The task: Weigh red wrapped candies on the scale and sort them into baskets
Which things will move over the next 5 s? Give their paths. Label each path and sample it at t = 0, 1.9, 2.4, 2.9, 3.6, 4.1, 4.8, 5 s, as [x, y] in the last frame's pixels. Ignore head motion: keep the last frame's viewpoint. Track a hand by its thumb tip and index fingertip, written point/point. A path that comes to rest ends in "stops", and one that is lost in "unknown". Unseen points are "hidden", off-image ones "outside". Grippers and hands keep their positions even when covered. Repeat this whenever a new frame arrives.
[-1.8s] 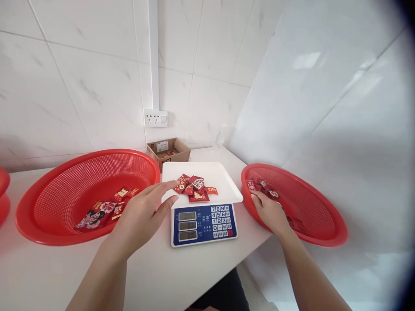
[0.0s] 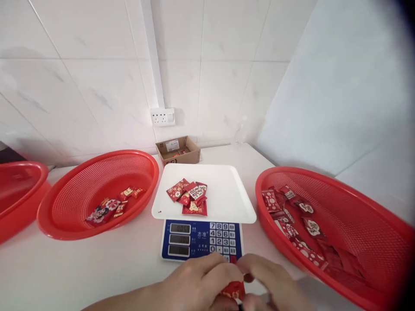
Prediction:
red plastic basket: [16, 197] hidden hidden [81, 184] [91, 182] stops
small orange-red candy: [233, 290] hidden hidden [267, 215] [262, 209] stops
red candy packet with white label: [197, 191] [197, 191] [197, 191] [197, 191] [197, 191] [197, 191] [199, 194] [210, 191]
red flower-print candy packets: [177, 191] [177, 191] [177, 191] [177, 191] [183, 196] [161, 174] [96, 196] [96, 196]
left hand: [233, 301]/[240, 285] [122, 221]/[127, 210] unknown

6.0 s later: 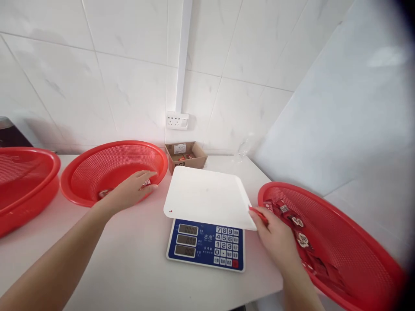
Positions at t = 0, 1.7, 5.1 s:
small orange-red candy: [257, 213] [209, 201] [209, 201]
left hand: [156, 183]/[158, 174] [178, 206]/[182, 191] unknown
right hand: [249, 211]/[247, 210] [284, 197]/[281, 199] unknown

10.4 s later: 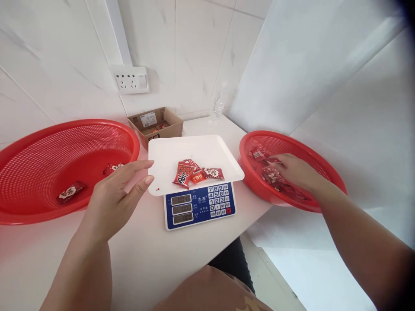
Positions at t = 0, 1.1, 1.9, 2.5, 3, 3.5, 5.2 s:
small red and white candy packet: hidden [206, 159] [205, 166] [195, 164] stops
left hand: [152, 175]/[150, 164] [156, 182]/[156, 167] [157, 182]/[158, 168] [158, 182]/[159, 168] [158, 183]/[159, 168] [158, 184]/[160, 169] [50, 183]/[18, 166]

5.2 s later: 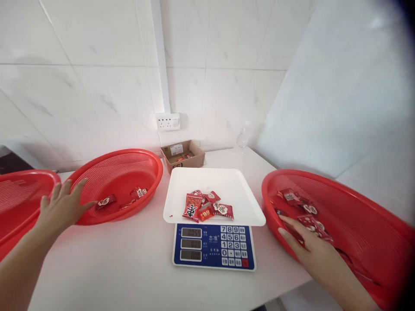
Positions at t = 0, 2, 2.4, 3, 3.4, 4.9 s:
red plastic basket: [113, 186] [26, 236] stops
red plastic basket: [18, 206] [109, 209] [111, 200] stops
red candy packet with black lettering: [192, 207] [192, 207] [192, 207] [192, 214] [166, 187] [107, 222]
left hand: [101, 194]/[89, 179] [83, 187]/[83, 172] [93, 181]/[86, 169] [208, 207]/[206, 185] [169, 180]/[175, 168] [189, 196]/[189, 191]

